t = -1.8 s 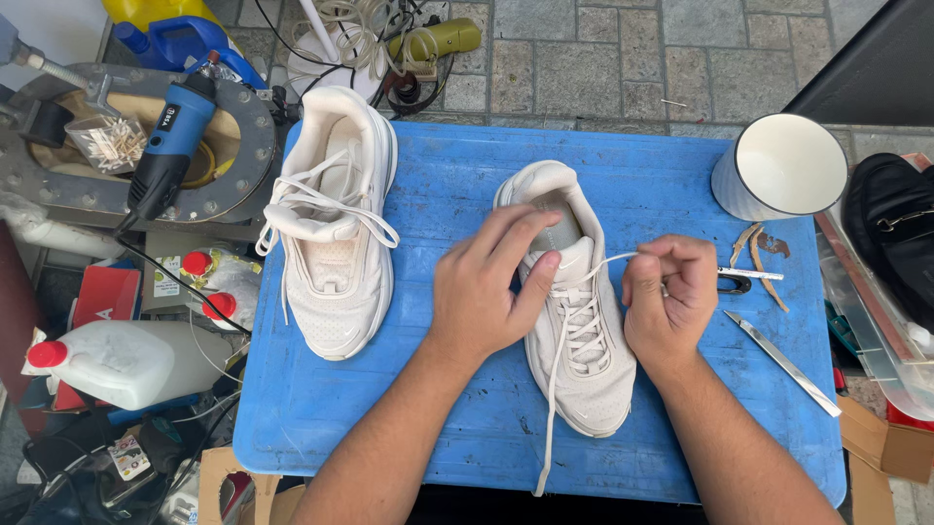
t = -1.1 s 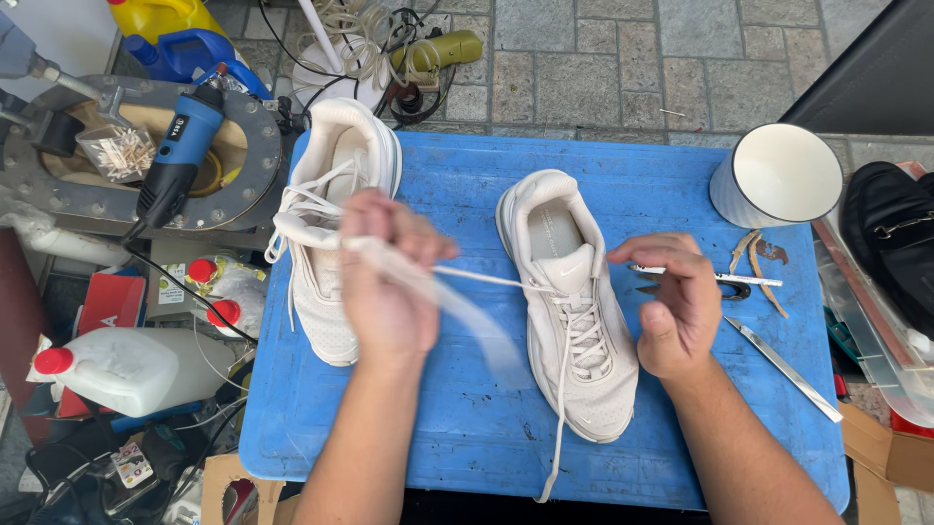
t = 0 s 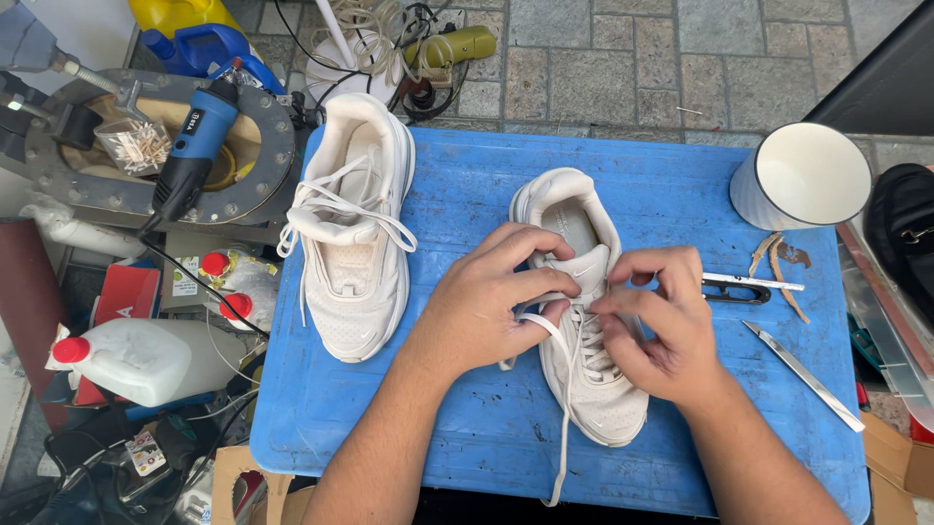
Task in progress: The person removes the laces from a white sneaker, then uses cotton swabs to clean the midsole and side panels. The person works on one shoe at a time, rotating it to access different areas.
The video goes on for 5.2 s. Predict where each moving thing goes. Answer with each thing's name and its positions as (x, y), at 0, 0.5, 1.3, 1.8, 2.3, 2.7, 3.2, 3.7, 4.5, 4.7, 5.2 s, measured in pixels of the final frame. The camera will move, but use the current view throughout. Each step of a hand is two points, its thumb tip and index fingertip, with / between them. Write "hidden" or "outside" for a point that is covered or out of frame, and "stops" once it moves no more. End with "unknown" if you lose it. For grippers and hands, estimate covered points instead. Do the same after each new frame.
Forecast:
white sneaker: (579, 305) (574, 302) (571, 306) (575, 309) (575, 309) (575, 309) (578, 310) (568, 305) (550, 266) (548, 267) (547, 274)
white shoelace: (575, 327) (563, 311) (578, 346) (556, 339) (561, 321) (586, 333) (578, 337) (566, 331) (551, 287) (551, 288) (544, 297)
left hand: (563, 316)/(569, 293) (523, 271)/(529, 253) (639, 465)/(588, 401) (506, 377)/(522, 384) (437, 347)/(441, 352) (618, 341)/(599, 294) (570, 325)/(562, 314) (555, 305)/(549, 299) (538, 275)/(532, 263) (540, 277)/(534, 265) (547, 271)/(534, 235)
right hand: (604, 320)/(595, 303) (589, 366)/(559, 340) (574, 359)/(595, 343) (610, 390)/(610, 366) (668, 285)/(674, 276) (609, 324)/(616, 314) (598, 314)/(588, 268) (576, 286)/(570, 253) (567, 229)/(563, 233) (567, 234)/(561, 237) (564, 239)/(561, 235)

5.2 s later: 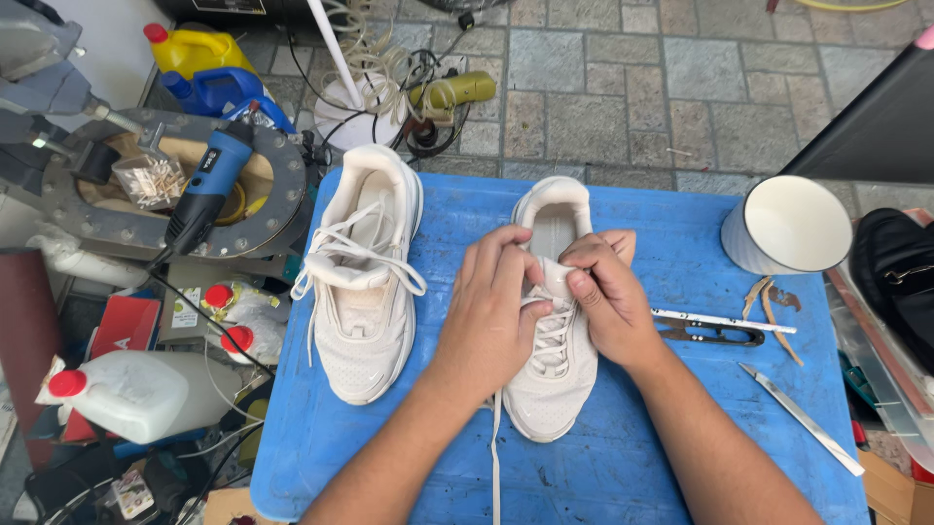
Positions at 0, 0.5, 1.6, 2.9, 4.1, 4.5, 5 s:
white sneaker: (550, 309) (548, 310) (542, 310) (548, 334) (571, 328) (564, 326) (561, 323)
white shoelace: (547, 331) (544, 327) (541, 309) (547, 337) (582, 333) (577, 330) (574, 327)
left hand: (549, 305)/(538, 272) (548, 317)/(559, 249) (531, 265)/(529, 256) (557, 302)/(570, 266) (568, 288)/(568, 260) (564, 293)/(569, 258) (564, 295)/(571, 254)
right hand: (566, 275)/(562, 271) (576, 278)/(579, 270) (768, 243)/(752, 247) (592, 320)/(589, 303) (599, 310)/(609, 296) (595, 310)/(604, 309) (597, 309)/(593, 317)

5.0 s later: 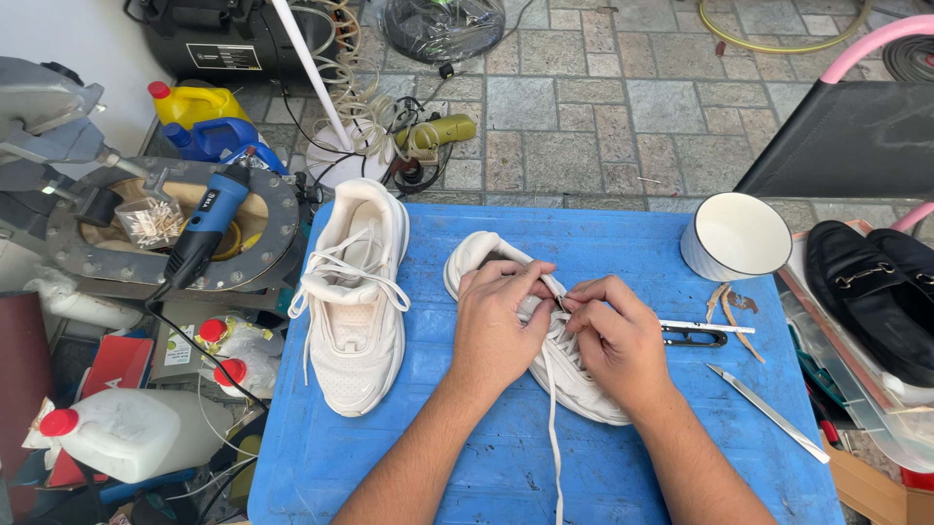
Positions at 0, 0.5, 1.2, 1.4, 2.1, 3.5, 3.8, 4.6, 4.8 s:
white sneaker: (544, 328) (547, 328) (551, 330) (551, 328) (549, 335) (550, 336) (531, 334) (525, 341) (525, 343)
white shoelace: (558, 334) (560, 329) (556, 318) (556, 315) (561, 341) (561, 334) (537, 333) (531, 335) (530, 347)
left hand: (548, 305)/(552, 267) (554, 308)/(542, 242) (500, 278)/(484, 246) (452, 258)/(426, 241) (544, 315)/(538, 295) (537, 283)/(524, 284) (499, 257)/(497, 264) (511, 272)/(508, 265) (524, 316)/(516, 302)
right hand: (579, 318)/(575, 324) (565, 310)/(566, 289) (573, 310)/(575, 281) (573, 312)/(575, 286) (570, 319)/(570, 294) (570, 314)/(569, 299) (556, 319)/(560, 315) (552, 319)/(555, 313) (551, 325)/(555, 317)

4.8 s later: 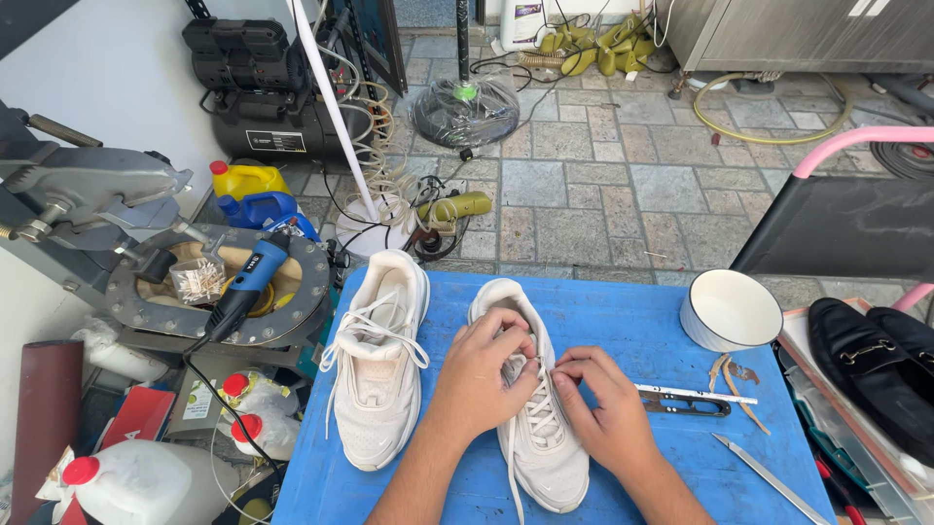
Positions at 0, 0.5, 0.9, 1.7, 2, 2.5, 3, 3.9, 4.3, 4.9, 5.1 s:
left hand: (532, 369)/(525, 355) (537, 387)/(527, 380) (533, 368)/(532, 345) (536, 369)/(535, 358) (530, 367)/(531, 357) (531, 331)/(527, 337) (540, 329)/(522, 331) (530, 320)/(513, 322) (528, 318)/(511, 323) (513, 302)/(508, 318) (534, 327)/(510, 324)
right hand: (558, 379)/(561, 372) (554, 383)/(547, 356) (548, 379)/(549, 364) (549, 371)/(556, 360) (546, 379)/(550, 363) (547, 379)/(540, 359) (546, 381)/(548, 368) (547, 379)/(553, 371) (549, 386)/(557, 377) (558, 377)/(563, 363) (559, 377)/(566, 365)

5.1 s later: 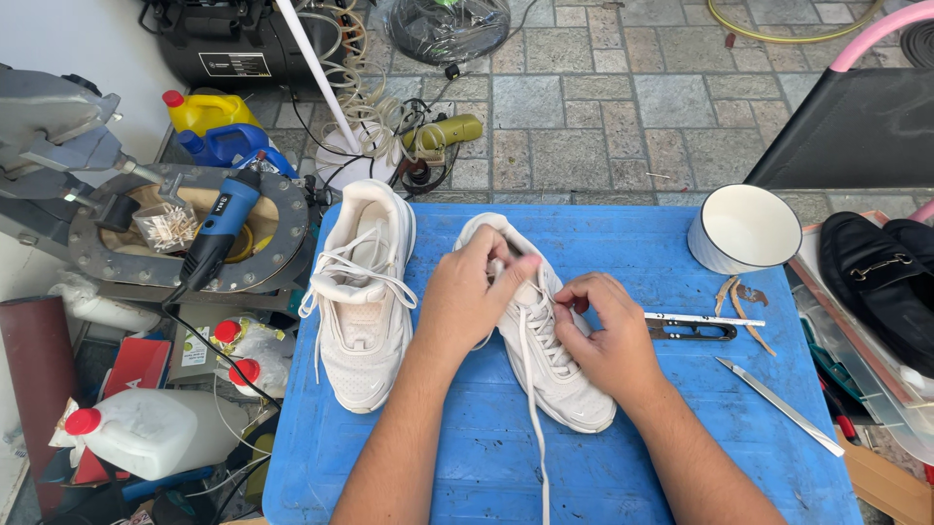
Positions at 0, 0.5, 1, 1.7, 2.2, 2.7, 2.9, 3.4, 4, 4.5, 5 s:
left hand: (530, 260)/(504, 259) (536, 272)/(526, 248) (544, 271)/(540, 259) (520, 258)/(516, 252) (528, 299)/(536, 307) (557, 301)/(554, 251) (565, 310)/(572, 279) (548, 294)/(531, 300) (560, 322)/(563, 306) (564, 306)/(561, 303) (560, 314)/(560, 306)
right hand: (558, 312)/(565, 299) (567, 304)/(562, 285) (565, 313)/(581, 303) (609, 308)/(608, 312) (598, 306)/(598, 275) (577, 317)/(574, 288) (577, 316)/(585, 292) (586, 319)/(586, 309) (581, 318)/(575, 292) stops

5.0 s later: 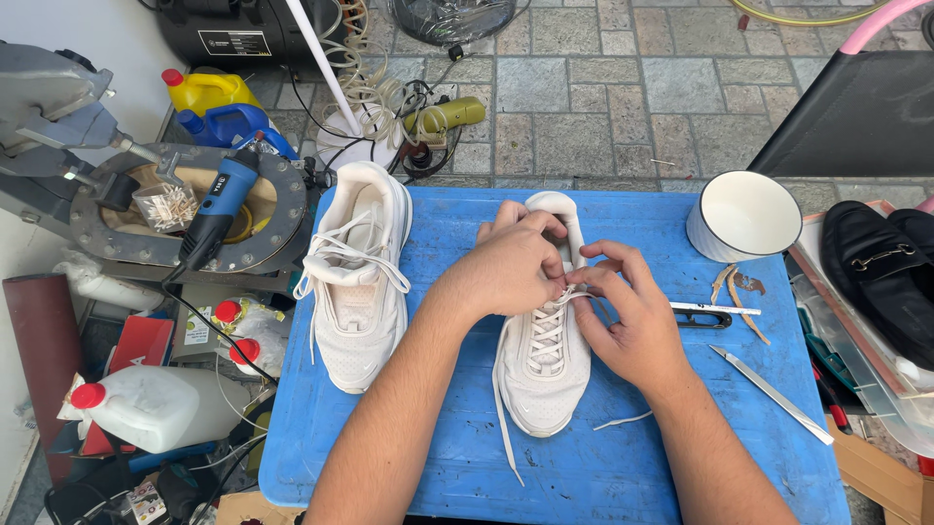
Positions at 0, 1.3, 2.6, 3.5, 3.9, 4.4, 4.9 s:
left hand: (554, 298)/(554, 291) (358, 371)/(367, 399) (524, 269)/(511, 264) (515, 278)/(516, 257) (528, 289)/(520, 257) (519, 276)/(511, 265) (481, 269)/(477, 266)
right hand: (576, 302)/(571, 279) (609, 298)/(609, 288) (539, 287)/(543, 274) (538, 275)/(537, 264) (548, 272)/(542, 260) (538, 278)/(533, 264) (532, 287)/(526, 263)

